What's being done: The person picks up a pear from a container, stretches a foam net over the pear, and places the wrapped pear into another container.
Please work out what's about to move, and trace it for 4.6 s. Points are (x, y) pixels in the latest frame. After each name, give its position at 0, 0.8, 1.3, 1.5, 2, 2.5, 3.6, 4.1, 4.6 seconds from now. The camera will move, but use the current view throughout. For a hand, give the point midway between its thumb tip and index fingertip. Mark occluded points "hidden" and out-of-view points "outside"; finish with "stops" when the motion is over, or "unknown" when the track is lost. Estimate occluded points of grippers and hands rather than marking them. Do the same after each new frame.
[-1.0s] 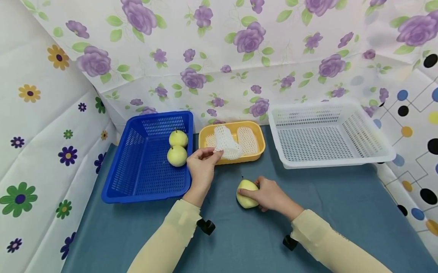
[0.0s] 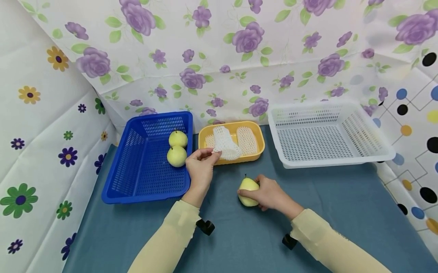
white foam net sleeve: (226, 143) (225, 144) (225, 144) (225, 145) (225, 145) (229, 152) (234, 172) (241, 174) (240, 174)
left hand: (215, 150) (214, 150) (215, 150) (215, 150) (215, 151) (218, 158) (227, 183) (232, 191) (234, 192)
right hand: (243, 188) (240, 192) (242, 187) (241, 189) (238, 190) (240, 165) (241, 175) (247, 183) (246, 193)

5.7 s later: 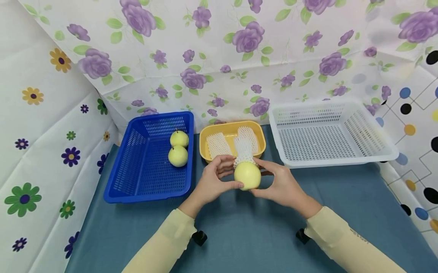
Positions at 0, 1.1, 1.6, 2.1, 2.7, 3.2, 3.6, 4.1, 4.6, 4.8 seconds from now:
yellow-green pear: (248, 176) (246, 170) (246, 166) (245, 162) (244, 158) (243, 156) (243, 154) (243, 150) stops
white foam net sleeve: (244, 152) (244, 148) (244, 144) (243, 141) (244, 142) (243, 141) (242, 140) stops
left hand: (235, 169) (234, 165) (236, 163) (234, 163) (235, 158) (234, 157) (234, 154) stops
right hand: (249, 174) (248, 168) (248, 164) (248, 161) (248, 159) (248, 157) (248, 156) (246, 151) stops

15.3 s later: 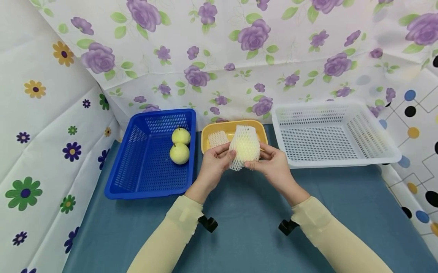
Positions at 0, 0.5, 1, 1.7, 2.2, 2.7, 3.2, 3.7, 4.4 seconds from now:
right hand: (245, 151) (245, 149) (246, 148) (244, 147) (246, 149) (250, 139) (250, 141) (245, 146) (247, 145)

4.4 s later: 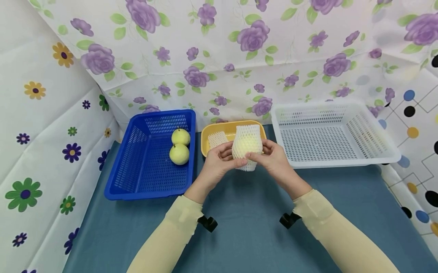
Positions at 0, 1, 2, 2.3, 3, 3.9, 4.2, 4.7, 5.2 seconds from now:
yellow-green pear: (247, 148) (264, 137) (307, 122) (322, 119) (344, 118) (355, 128) (355, 132) (353, 138) (351, 143)
white foam net sleeve: (247, 147) (264, 137) (308, 120) (323, 118) (344, 116) (355, 126) (355, 131) (352, 137) (350, 141)
left hand: (239, 150) (228, 144) (230, 147) (237, 150) (267, 149) (280, 149) stops
right hand: (247, 146) (263, 137) (306, 122) (320, 120) (342, 120) (352, 127) (351, 132) (348, 139) (345, 145)

